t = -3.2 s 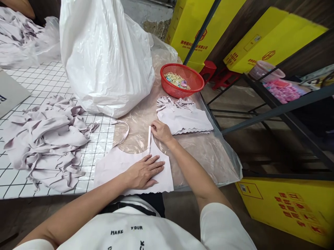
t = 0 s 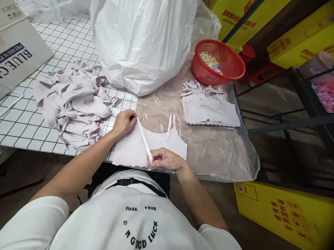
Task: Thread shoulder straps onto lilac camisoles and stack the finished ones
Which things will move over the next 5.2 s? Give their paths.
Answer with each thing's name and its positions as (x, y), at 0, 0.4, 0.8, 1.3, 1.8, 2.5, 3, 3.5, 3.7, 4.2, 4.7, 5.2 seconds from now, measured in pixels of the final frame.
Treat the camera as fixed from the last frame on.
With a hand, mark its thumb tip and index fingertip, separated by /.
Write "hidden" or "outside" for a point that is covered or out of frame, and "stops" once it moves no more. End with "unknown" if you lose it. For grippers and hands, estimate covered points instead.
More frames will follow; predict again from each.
lilac camisole with scalloped hem: (149, 149) (149, 150) (149, 152) (150, 151) (151, 154) (150, 154) (151, 149) (149, 152) (149, 153) (181, 191) (268, 101) (248, 122)
left hand: (134, 119)/(136, 119) (132, 123)/(132, 120) (142, 134)/(140, 133) (142, 137)/(141, 135) (141, 139)/(139, 141) (138, 139)/(137, 142) (128, 141)/(124, 139) (120, 155)/(110, 158) (125, 160)/(115, 152) (138, 171)/(131, 150) (246, 73)/(223, 68) (231, 88)/(211, 85)
right hand: (149, 166)/(148, 167) (158, 134)/(157, 136) (143, 129)/(148, 129) (145, 130)/(148, 133) (145, 135)/(147, 140) (142, 137)/(143, 141) (169, 139)/(171, 143) (181, 163)/(184, 166) (187, 165)/(186, 169) (249, 177)/(243, 174) (299, 99)/(302, 98) (287, 107)/(290, 105)

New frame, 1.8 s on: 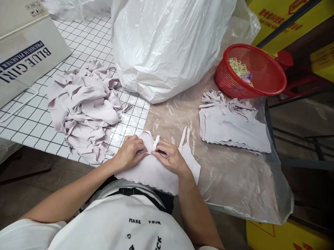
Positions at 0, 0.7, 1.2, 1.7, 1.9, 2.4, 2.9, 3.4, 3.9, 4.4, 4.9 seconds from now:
lilac camisole with scalloped hem: (157, 171) (156, 172) (157, 167) (154, 167) (154, 169) (185, 237) (309, 140) (273, 160) (282, 109) (240, 133) (233, 132)
left hand: (147, 152)/(145, 154) (144, 153)/(142, 156) (132, 154)/(128, 150) (122, 169)/(111, 170) (126, 178)/(117, 165) (139, 226)/(135, 179) outside/(285, 95) (293, 126)/(254, 112) (286, 109)/(264, 105) (226, 141)/(217, 138) (214, 121)/(214, 117)
right hand: (152, 151)/(154, 156) (149, 152)/(149, 157) (179, 159)/(181, 163) (189, 187)/(193, 191) (196, 191)/(195, 195) (296, 249)/(280, 234) outside outside (330, 113)/(333, 108) (283, 143)/(277, 141) (268, 131)/(269, 123)

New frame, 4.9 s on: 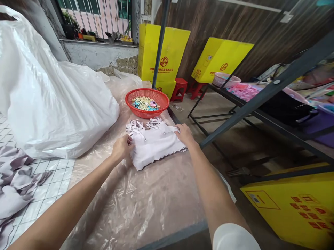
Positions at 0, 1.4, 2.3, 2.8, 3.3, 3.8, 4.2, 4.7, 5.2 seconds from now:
lilac camisole with scalloped hem: hidden hidden hidden outside (47, 208) (61, 195) (81, 193) (72, 212) (69, 215)
left hand: (133, 145)/(132, 142) (143, 143)/(143, 134) (131, 144)/(135, 140) outside/(2, 212) (22, 210)/(33, 197) (16, 194)/(29, 192) (24, 178)/(36, 176) (40, 204)/(50, 199) (58, 197)/(60, 194)

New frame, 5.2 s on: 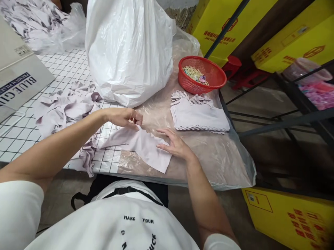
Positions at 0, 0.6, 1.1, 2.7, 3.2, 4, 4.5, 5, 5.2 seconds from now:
lilac camisole with scalloped hem: (141, 144) (149, 128) (167, 126) (164, 141) (134, 92) (174, 123) (190, 127) (194, 37) (165, 124)
left hand: (139, 130)/(135, 129) (106, 91)/(103, 97) (117, 48)/(111, 47) unknown
right hand: (157, 145)/(154, 132) (196, 135)/(196, 136) (258, 162)/(265, 163) (191, 135)/(171, 90) (173, 116)/(168, 114) (195, 116)/(187, 114) (252, 100)/(250, 99) (278, 61)/(270, 61) (210, 142)/(205, 141)

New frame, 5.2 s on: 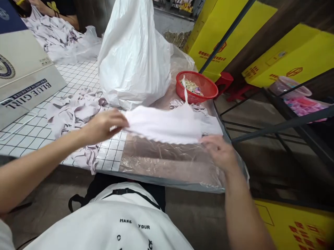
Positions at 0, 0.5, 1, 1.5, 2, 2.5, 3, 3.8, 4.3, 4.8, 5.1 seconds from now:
lilac camisole with scalloped hem: (164, 125) (151, 157) (148, 158) (143, 155) (147, 158) (145, 155) (148, 156) (147, 154) (147, 157) stops
left hand: (124, 127)/(130, 132) (125, 159)/(128, 159) (143, 148)/(146, 139) (142, 148)/(146, 138) (140, 147)/(146, 134) (142, 148)/(145, 135) (140, 144)/(142, 143) (141, 145)/(140, 143) (137, 146)/(137, 147) stops
right hand: (204, 142)/(199, 142) (179, 163)/(174, 163) (133, 128)/(135, 129) (146, 157)/(140, 155) (132, 142)/(140, 147) (147, 168)/(150, 175) (149, 153)/(154, 160) (150, 133)/(151, 136) (143, 142)/(147, 146) (142, 144)/(145, 148) (142, 145)/(145, 149)

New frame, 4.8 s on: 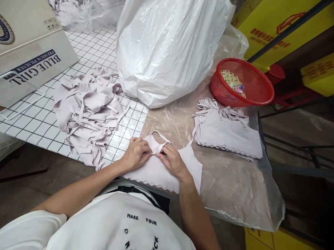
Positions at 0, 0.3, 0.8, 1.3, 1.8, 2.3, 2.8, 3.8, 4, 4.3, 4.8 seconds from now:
lilac camisole with scalloped hem: (160, 171) (160, 172) (160, 171) (158, 172) (159, 172) (162, 171) (160, 164) (161, 165) (164, 166) (170, 174) (162, 168)
left hand: (150, 152)/(150, 155) (150, 152)/(150, 155) (150, 152)/(150, 154) (150, 152)/(149, 155) (153, 145)/(158, 137) (158, 122)/(159, 113) (154, 117)/(155, 113) (191, 171)/(197, 159) (189, 172)/(196, 159) (188, 172)/(195, 159) (184, 170)/(199, 159)
right hand: (156, 152)/(158, 157) (155, 153)/(158, 157) (156, 153)/(157, 156) (152, 151)/(153, 155) (152, 152)/(150, 153) (152, 152)/(152, 153) (165, 158)/(163, 150) (188, 141)/(191, 145) (191, 145)/(197, 152) (204, 213)/(192, 201) (187, 164)/(193, 175)

